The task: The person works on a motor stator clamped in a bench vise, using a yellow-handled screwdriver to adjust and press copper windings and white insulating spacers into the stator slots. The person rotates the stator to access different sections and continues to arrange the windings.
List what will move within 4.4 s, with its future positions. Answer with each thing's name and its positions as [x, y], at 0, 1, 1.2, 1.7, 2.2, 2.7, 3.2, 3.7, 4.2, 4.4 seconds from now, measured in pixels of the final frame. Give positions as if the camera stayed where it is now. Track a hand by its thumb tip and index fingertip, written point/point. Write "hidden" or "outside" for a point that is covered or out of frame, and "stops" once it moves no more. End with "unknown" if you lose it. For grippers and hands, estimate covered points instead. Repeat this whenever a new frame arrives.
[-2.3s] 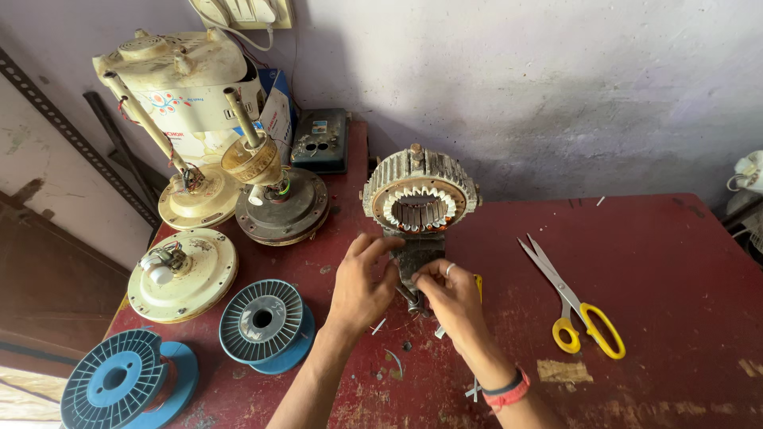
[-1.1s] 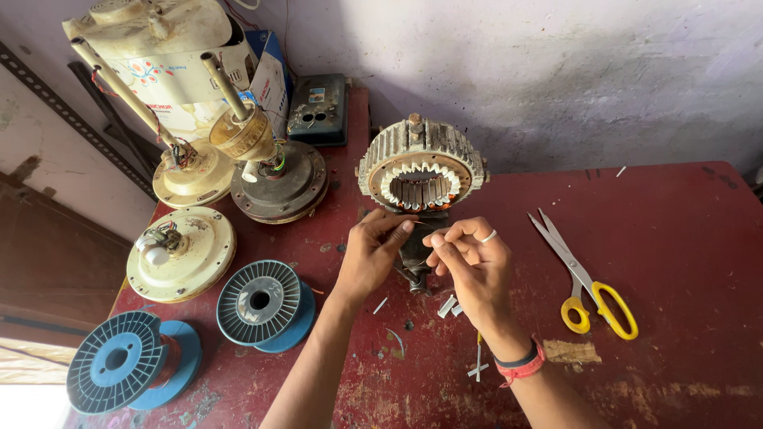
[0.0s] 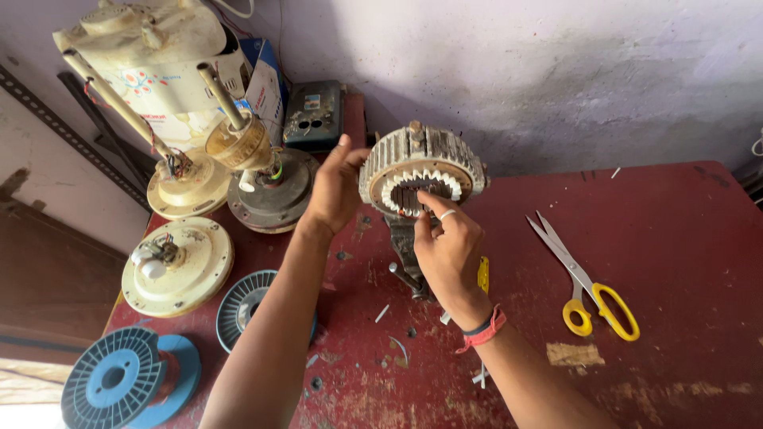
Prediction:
thin copper wire: [421, 206] [399, 216] [400, 215] [401, 220] [404, 221] [409, 219] [409, 217] [417, 215] stops
left hand: [343, 138]/[381, 157] [359, 136]/[407, 159] [361, 139]/[407, 159] [357, 143]/[393, 151] [354, 143]/[397, 172] [354, 180]/[389, 176] [385, 226]/[394, 174] [409, 222]/[413, 179] stops
right hand: [424, 213]/[421, 192] [400, 222]/[406, 209] [404, 218]/[406, 210] [399, 226]/[404, 214] [402, 226]/[406, 217] [408, 225]/[411, 211] [412, 221]/[413, 210] [421, 221]/[420, 205] [420, 216]/[420, 192] [412, 214]/[414, 189]

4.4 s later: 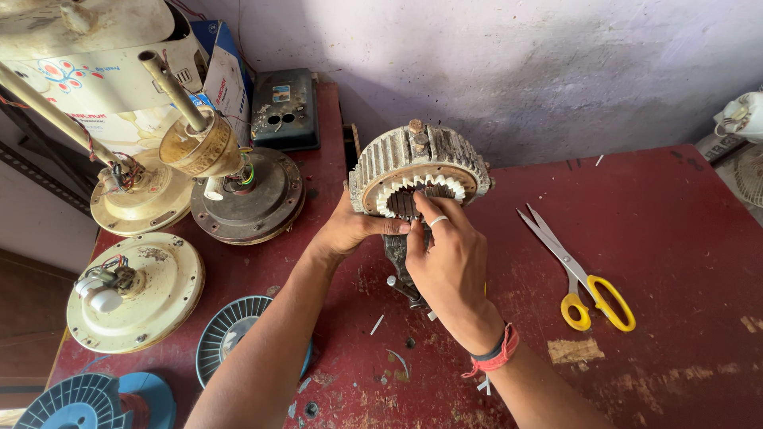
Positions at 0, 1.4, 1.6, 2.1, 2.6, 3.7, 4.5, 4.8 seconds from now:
thin copper wire: [417, 216] [412, 215] [413, 216] [412, 215] [413, 220] [418, 237] stops
right hand: [416, 221]/[417, 193] [413, 221]/[413, 191] [412, 222]/[413, 192] [415, 221]/[417, 195] [418, 227]/[418, 210] [423, 267]/[421, 250] [414, 223]/[436, 173] [416, 221]/[431, 175]

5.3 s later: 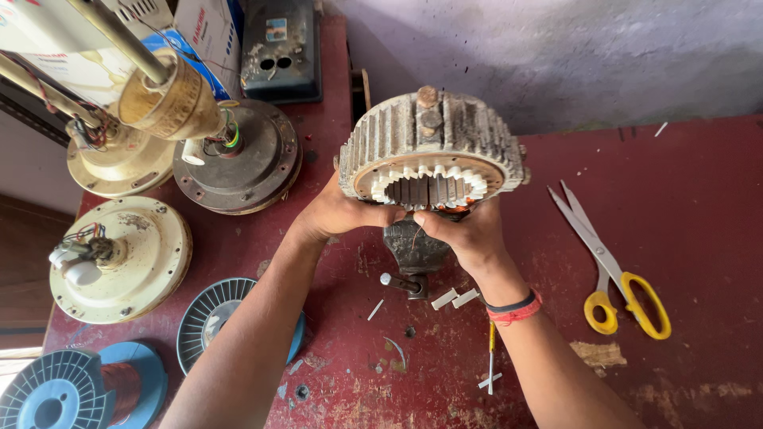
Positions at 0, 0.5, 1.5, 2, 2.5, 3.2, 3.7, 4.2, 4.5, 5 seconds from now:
thin copper wire: [416, 234] [416, 222] [437, 225] hidden hidden hidden [422, 217] [421, 208] [416, 210] [422, 216]
white insulating spacer: [444, 299] [444, 299] [444, 299] [444, 299] [429, 323] [390, 324] stops
white insulating spacer: [465, 298] [465, 298] [465, 298] [465, 298] [447, 326] [444, 317] stops
left hand: [398, 217]/[404, 158] [401, 213]/[408, 159] [407, 215]/[398, 157] [333, 284]/[312, 261] [446, 353]/[435, 324] [381, 309]/[327, 293] [409, 223]/[353, 113] [415, 215]/[396, 150] [406, 213]/[397, 157] [414, 216]/[391, 151]
right hand: [422, 216]/[440, 160] [428, 222]/[439, 161] [474, 285]/[475, 272] [484, 306]/[475, 290] [463, 336]/[460, 321] [517, 252]/[563, 178] [435, 218]/[448, 153] [433, 207]/[434, 154] [427, 207]/[432, 161] [431, 214]/[434, 163]

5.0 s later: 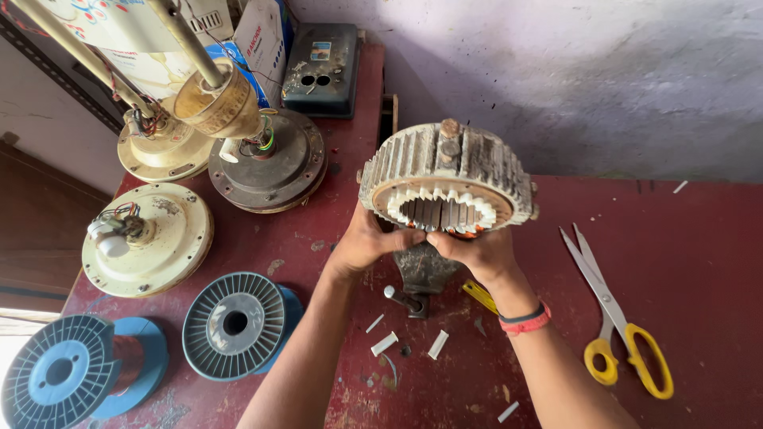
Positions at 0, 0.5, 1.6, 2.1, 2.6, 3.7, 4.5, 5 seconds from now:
thin copper wire: [427, 241] [421, 243] [438, 269] [425, 292] [424, 296] [430, 271] [441, 217] [430, 209]
left hand: [420, 240]/[405, 176] [414, 235]/[408, 178] [360, 284]/[366, 245] [368, 325]/[424, 282] [391, 311]/[439, 279] [407, 291]/[422, 267] [376, 122]/[425, 156] [387, 133]/[421, 163]
right hand: [435, 240]/[444, 193] [430, 238]/[436, 191] [452, 285]/[451, 283] [421, 295]/[428, 307] [419, 314]/[421, 322] [444, 285]/[429, 276] [441, 224]/[448, 214] [434, 211]/[438, 204]

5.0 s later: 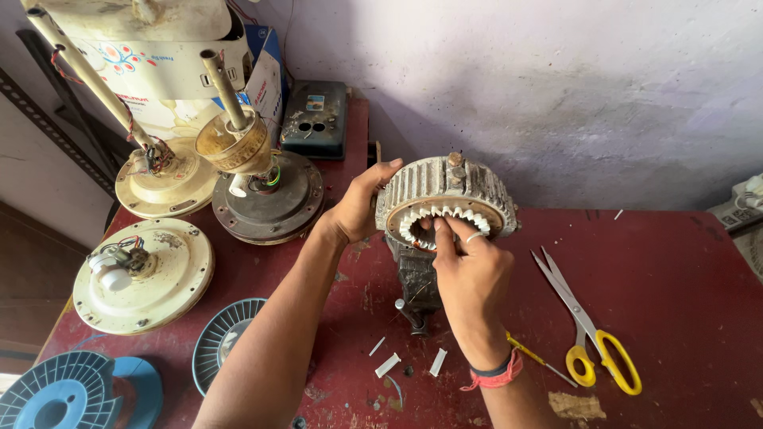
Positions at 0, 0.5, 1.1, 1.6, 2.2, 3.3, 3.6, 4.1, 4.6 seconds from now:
thin copper wire: [434, 223] [424, 244] [416, 249] [416, 250] [417, 250] [432, 243] [428, 232] [425, 240] [432, 244]
left hand: [395, 162]/[422, 186] [392, 159]/[421, 184] [386, 161]/[416, 181] [375, 162]/[412, 184] [372, 202]/[406, 197] [417, 250]/[416, 195] stops
right hand: [439, 222]/[441, 217] [427, 253]/[431, 242] [418, 257]/[420, 248] [419, 259]/[422, 247] [420, 262]/[421, 242] [445, 240]/[429, 245] [434, 222]/[425, 230] [434, 234]/[424, 241] [442, 247]/[432, 249]

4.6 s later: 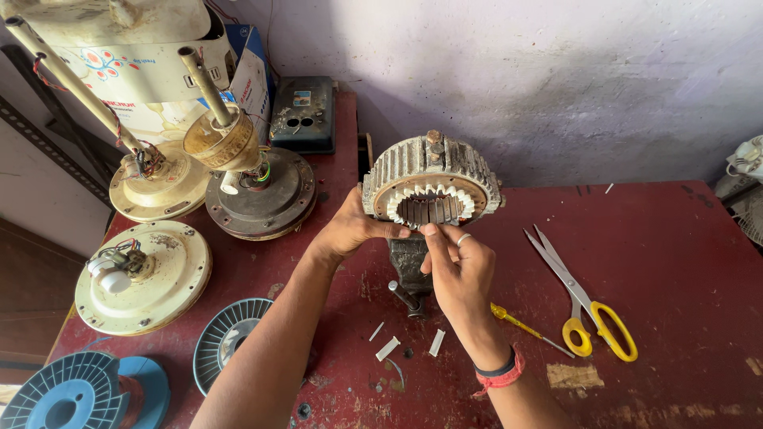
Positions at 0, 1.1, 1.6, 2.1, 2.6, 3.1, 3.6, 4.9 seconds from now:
yellow-handled screwdriver: [523, 327] [523, 327] [523, 327] [523, 327] [523, 327] [523, 327] [523, 327] [532, 242]
thin copper wire: [421, 228] [423, 243] [419, 241] [415, 256] [420, 255] [424, 244] stops
right hand: [430, 228]/[422, 232] [429, 247]/[418, 258] [421, 245]/[411, 262] [416, 279]/[413, 303] [460, 280]/[489, 245] [440, 236]/[448, 185] [433, 236]/[430, 198] [524, 245]/[527, 241]

